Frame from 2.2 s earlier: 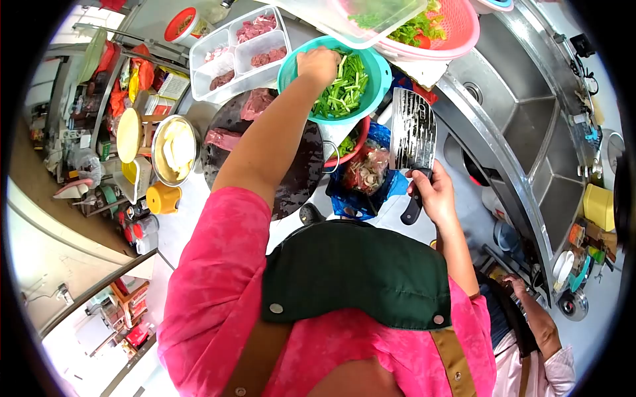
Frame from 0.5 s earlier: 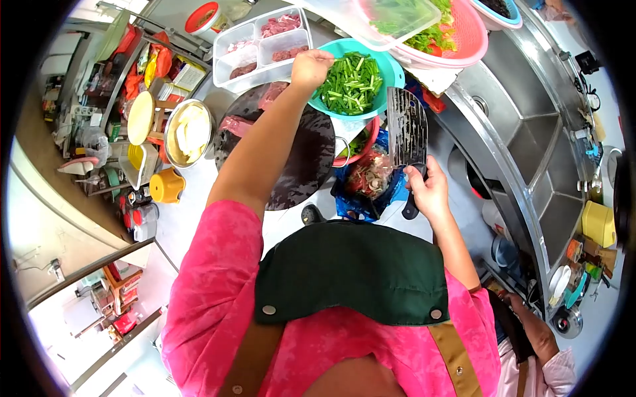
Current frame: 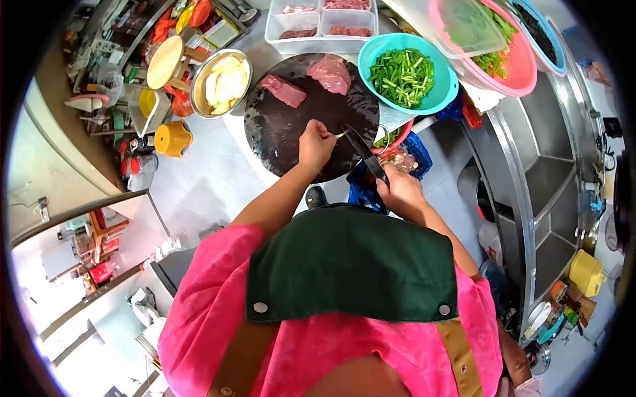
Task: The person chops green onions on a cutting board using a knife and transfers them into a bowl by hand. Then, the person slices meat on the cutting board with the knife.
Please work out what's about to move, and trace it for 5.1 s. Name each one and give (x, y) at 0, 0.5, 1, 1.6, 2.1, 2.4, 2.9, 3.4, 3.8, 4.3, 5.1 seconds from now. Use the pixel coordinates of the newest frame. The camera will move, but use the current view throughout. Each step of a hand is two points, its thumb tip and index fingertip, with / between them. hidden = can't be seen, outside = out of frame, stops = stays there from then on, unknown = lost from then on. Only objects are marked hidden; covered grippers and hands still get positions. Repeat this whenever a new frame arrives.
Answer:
cleaver with black handle: (362, 149) (351, 149) (425, 158) (406, 134) (312, 126) stops
teal bowl of chopped green onions: (406, 73) (406, 73) (406, 73) (406, 73) (406, 73) (407, 73) (415, 69) (404, 162) (388, 241) (399, 317) (437, 388)
left hand: (331, 136)/(323, 134) (330, 138)/(325, 133) (351, 142)/(350, 140) (371, 89)/(362, 69) (298, 130)/(305, 137) (294, 135)/(302, 140) (283, 135)/(294, 148) (354, 233)/(363, 214) (334, 284)/(333, 280) (393, 337)/(399, 338) (413, 346)/(419, 342)
right hand: (380, 182)/(387, 176) (371, 181)/(372, 177) (421, 187)/(429, 185) (415, 166)/(423, 153) (343, 151)/(332, 133) (408, 95)/(406, 113) (421, 103)/(416, 103) (404, 194)/(402, 193) (390, 270)/(386, 267) (386, 339)/(384, 335) (428, 388)/(430, 387)

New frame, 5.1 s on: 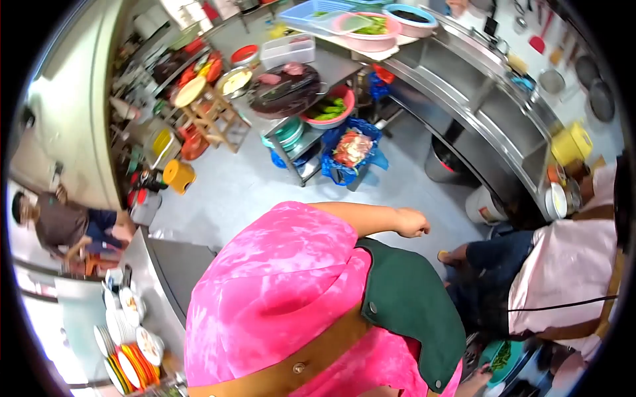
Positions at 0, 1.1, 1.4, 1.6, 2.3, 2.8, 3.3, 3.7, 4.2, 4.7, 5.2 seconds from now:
cleaver with black handle: (288, 90) (288, 90) (282, 96) (287, 91) (392, 101) (314, 82) (256, 103) (284, 88) (328, 70) (309, 67) (280, 91)
narrow strip of raw meat: (268, 78) (268, 78) (268, 78) (268, 78) (268, 78) (268, 78) (268, 78) (268, 78) (273, 80) (273, 87) (273, 91)
left hand: (418, 236)/(424, 232) (267, 105)/(263, 106) (266, 103)/(265, 103) (279, 94)/(278, 93) (354, 109)/(357, 109) (285, 103)/(287, 99) (224, 141)/(222, 137) (231, 129)/(232, 126) (265, 81)/(272, 73) (272, 91)/(269, 89) (274, 97)/(275, 95)
right hand: (487, 369)/(489, 368) (329, 101)/(330, 98) (304, 88)/(299, 80) (310, 95)/(306, 89) (405, 124)/(408, 115) (323, 92)/(327, 89) (257, 105)/(259, 105) (277, 93)/(284, 89) (327, 85)/(331, 81) (312, 76)/(315, 71) (289, 89)/(293, 90)

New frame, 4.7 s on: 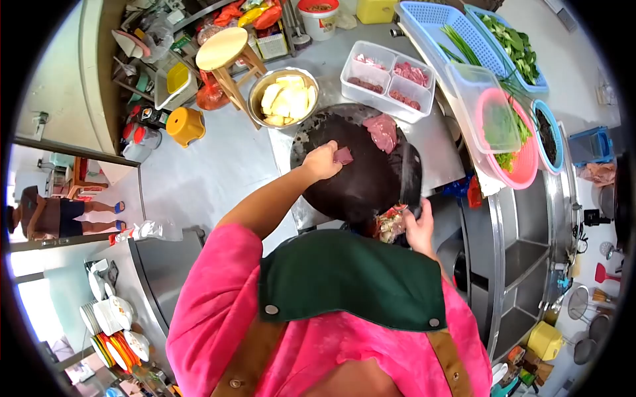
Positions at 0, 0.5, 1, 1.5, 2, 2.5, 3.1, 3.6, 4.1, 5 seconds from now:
cleaver with black handle: (409, 179) (346, 180) hidden hidden hidden hidden hidden (344, 181) (366, 166) (340, 178)
narrow strip of raw meat: (341, 156) (339, 167) hidden hidden hidden hidden hidden (332, 170) stops
left hand: (337, 166)/(333, 156) (335, 184)/(338, 178) (343, 184)/(342, 182) (353, 169)/(359, 173) (346, 175)/(351, 179) (343, 181)/(350, 185) (344, 182)/(344, 178) (329, 188)/(339, 179) stops
right hand: (405, 208)/(413, 197) (363, 203)/(366, 194) (340, 176)/(338, 177) (321, 158)/(324, 149) (326, 155)/(327, 144) (330, 154)/(329, 142) (367, 184)/(363, 170) (361, 201)/(363, 197) (381, 184)/(379, 189) (353, 193)/(355, 193)

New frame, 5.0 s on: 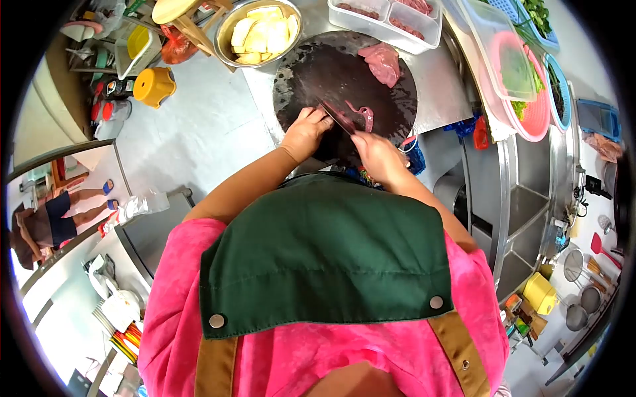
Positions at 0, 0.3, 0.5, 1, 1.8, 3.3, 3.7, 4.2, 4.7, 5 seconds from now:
cleaver with black handle: (338, 119) (352, 123) (347, 128) (360, 84) (344, 131) (341, 126) (338, 110) (335, 126) (340, 137) (326, 82)
right hand: (355, 137)/(357, 135) (368, 143)/(366, 140) (368, 150)/(368, 145) (377, 105)/(373, 120) (364, 147)/(363, 148) (358, 146)/(358, 149) (362, 125)/(362, 131) (352, 142)/(352, 143) (357, 151)/(358, 150) (344, 100)/(344, 109)

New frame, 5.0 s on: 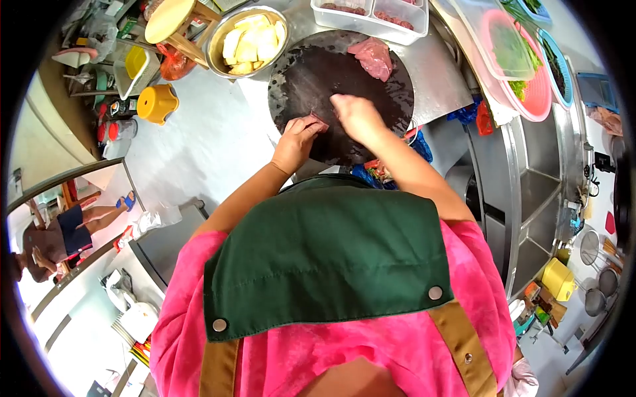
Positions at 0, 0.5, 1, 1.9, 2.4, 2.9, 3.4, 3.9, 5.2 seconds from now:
cleaver with black handle: (316, 83) (330, 130) (336, 114) (335, 139) (337, 97) (300, 105) (336, 140) (327, 90) (323, 137)
narrow strip of raw meat: (316, 123) (312, 121) (314, 122) (311, 122) (313, 124) (310, 123) (312, 126) (309, 128) (302, 129)
right hand: (335, 99)/(337, 108) (347, 147)/(350, 148) (359, 128)/(361, 136) (355, 154)/(355, 151) (359, 117)/(359, 123) (319, 118)/(324, 124) (354, 151)/(357, 156) (350, 105)/(351, 117) (341, 151)/(345, 153)

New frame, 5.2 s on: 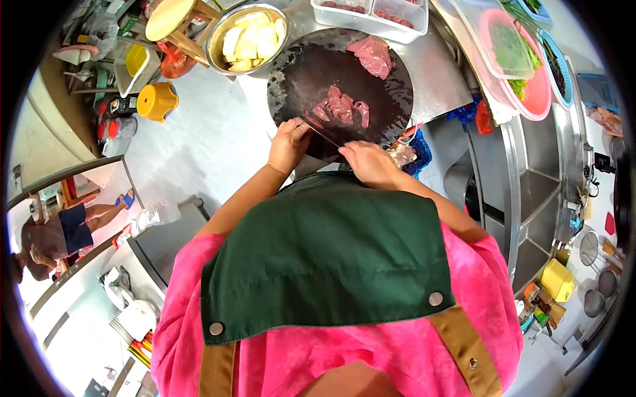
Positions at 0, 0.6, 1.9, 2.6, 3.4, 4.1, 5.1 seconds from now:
cleaver with black handle: (322, 134) (353, 119) (330, 108) (344, 106) (329, 107) (350, 134) (366, 109)
narrow strip of raw meat: (301, 126) (301, 128) (333, 120) (331, 120) (332, 121) (327, 116) (307, 104)
left hand: (307, 136)/(314, 125) (300, 137)/(299, 129) (329, 129)/(338, 121) (328, 132)/(336, 121) (324, 130)/(335, 122) (321, 132)/(332, 122) (308, 115)/(303, 112)
right hand: (339, 148)/(344, 150) (375, 134)/(372, 150) (352, 131)/(354, 138) (368, 114)/(367, 129) (348, 120)/(354, 129) (371, 151)/(372, 155) (387, 124)/(383, 140)

